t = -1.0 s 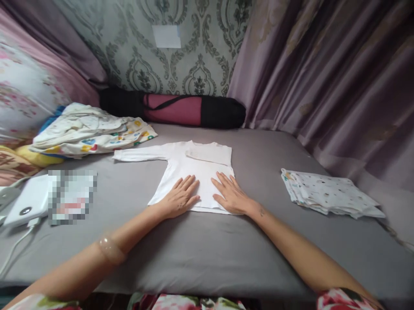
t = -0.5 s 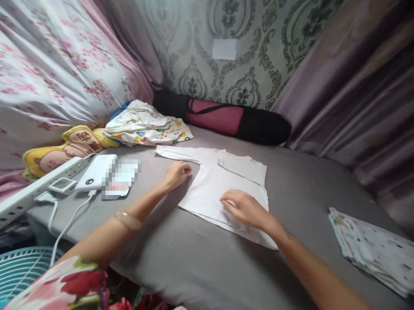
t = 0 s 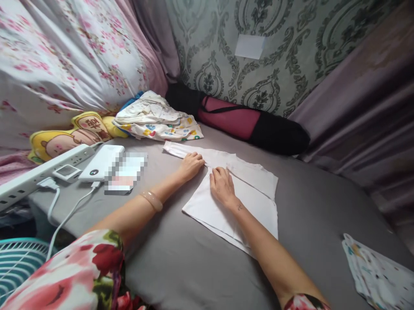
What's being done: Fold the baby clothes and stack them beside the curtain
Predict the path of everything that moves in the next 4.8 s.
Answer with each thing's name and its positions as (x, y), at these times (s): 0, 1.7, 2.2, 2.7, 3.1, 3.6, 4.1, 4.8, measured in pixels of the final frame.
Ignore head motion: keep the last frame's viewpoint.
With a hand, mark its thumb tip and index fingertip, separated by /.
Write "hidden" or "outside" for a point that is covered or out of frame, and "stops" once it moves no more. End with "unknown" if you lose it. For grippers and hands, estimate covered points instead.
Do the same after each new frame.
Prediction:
right hand: (212, 175)/(211, 172) (217, 156)/(214, 155) (205, 162)/(214, 153) (202, 164)/(215, 150) (207, 163)/(216, 149) (266, 168)/(250, 168) (256, 171)/(254, 167) (262, 177)/(262, 175)

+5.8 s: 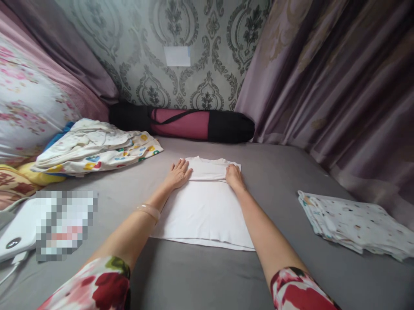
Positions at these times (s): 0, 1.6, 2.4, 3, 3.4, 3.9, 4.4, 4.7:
left hand: (191, 169)/(189, 162) (198, 167)/(195, 165) (196, 161)/(195, 158) (180, 166)/(185, 161) (194, 168)/(191, 162) (203, 171)/(200, 163) (192, 208)/(196, 192) (174, 219)/(181, 201)
right hand: (229, 168)/(228, 167) (217, 174)/(218, 168) (221, 171)/(223, 162) (226, 168)/(227, 168) (229, 166)/(228, 166) (214, 171)/(216, 163) (226, 207)/(223, 191) (240, 233)/(231, 214)

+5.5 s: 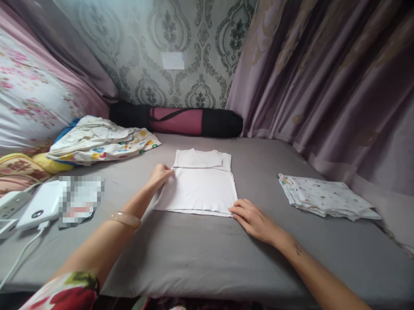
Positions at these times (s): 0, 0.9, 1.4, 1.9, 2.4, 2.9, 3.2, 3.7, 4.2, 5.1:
white long-sleeved baby shirt: (199, 182) (200, 181) (202, 182) (202, 182) (203, 182) (202, 181) (201, 181) (201, 181) (200, 181) (203, 167)
left hand: (173, 174)/(172, 174) (172, 171)/(167, 169) (183, 189)/(183, 178) (178, 192)/(178, 179) (179, 192)/(178, 180) (178, 193)/(179, 180) (183, 187)/(184, 179) (169, 200)/(176, 193) (158, 209)/(167, 210) (170, 161)/(170, 162)
right hand: (235, 216)/(228, 215) (222, 223)/(207, 223) unknown

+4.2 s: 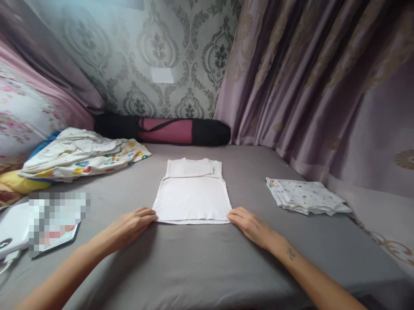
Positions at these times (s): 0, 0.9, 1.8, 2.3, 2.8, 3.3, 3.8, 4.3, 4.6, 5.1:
white long-sleeved baby shirt: (193, 190) (195, 175) (196, 171) (196, 172) (194, 171) stops
left hand: (150, 222)/(160, 223) (162, 171)/(162, 173) (171, 159)/(172, 159) (172, 161)/(167, 161) (167, 174)/(162, 173) (168, 175)/(162, 175) (195, 171)/(194, 164) (193, 167)/(193, 162) (193, 169)/(192, 163) (190, 168)/(186, 163)
right hand: (233, 223)/(226, 223) (230, 176)/(228, 176) (221, 162)/(222, 163) (221, 164)/(223, 166) (222, 173)/(225, 175) (221, 173)/(224, 175) (197, 172)/(195, 164) (197, 168)/(195, 163) (195, 170)/(194, 163) (199, 169)/(203, 162)

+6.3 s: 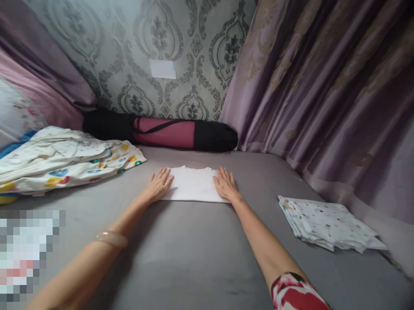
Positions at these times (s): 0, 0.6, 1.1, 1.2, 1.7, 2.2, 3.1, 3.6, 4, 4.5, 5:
left hand: (172, 178)/(170, 170) (162, 185)/(161, 176) (162, 187)/(160, 178) (162, 187)/(160, 178) (162, 187)/(160, 178) (162, 186)/(159, 178) (155, 182)/(157, 178) (161, 186)/(164, 178) (163, 188)/(165, 181) (163, 190)/(165, 182) (172, 169)/(173, 169)
right hand: (214, 177)/(217, 170) (207, 177)/(211, 168) (198, 178)/(201, 169) (190, 179)/(194, 170) (180, 178)/(185, 169) (172, 177)/(177, 168) (158, 179)/(164, 168) (176, 180)/(181, 171) (190, 177)/(195, 169) (211, 179)/(216, 170) (218, 172)/(216, 171)

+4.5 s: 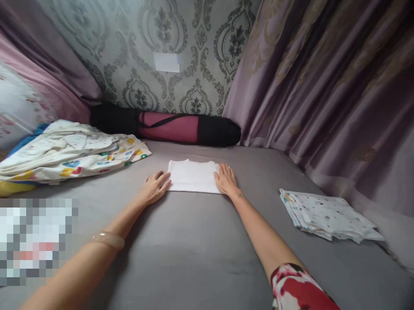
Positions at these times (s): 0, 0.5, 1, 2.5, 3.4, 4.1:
white long-sleeved baby shirt: (199, 177) (198, 177) (198, 176) (199, 209) (197, 206) (197, 206)
left hand: (169, 182)/(170, 175) (177, 163)/(178, 163) (180, 165)/(180, 164) (164, 212)/(177, 205) (187, 198)/(188, 187) (167, 197)/(168, 186)
right hand: (215, 173)/(219, 165) (221, 166)/(220, 165) (222, 167)/(220, 165) (235, 219)/(222, 215) (207, 197)/(208, 184) (219, 196)/(223, 185)

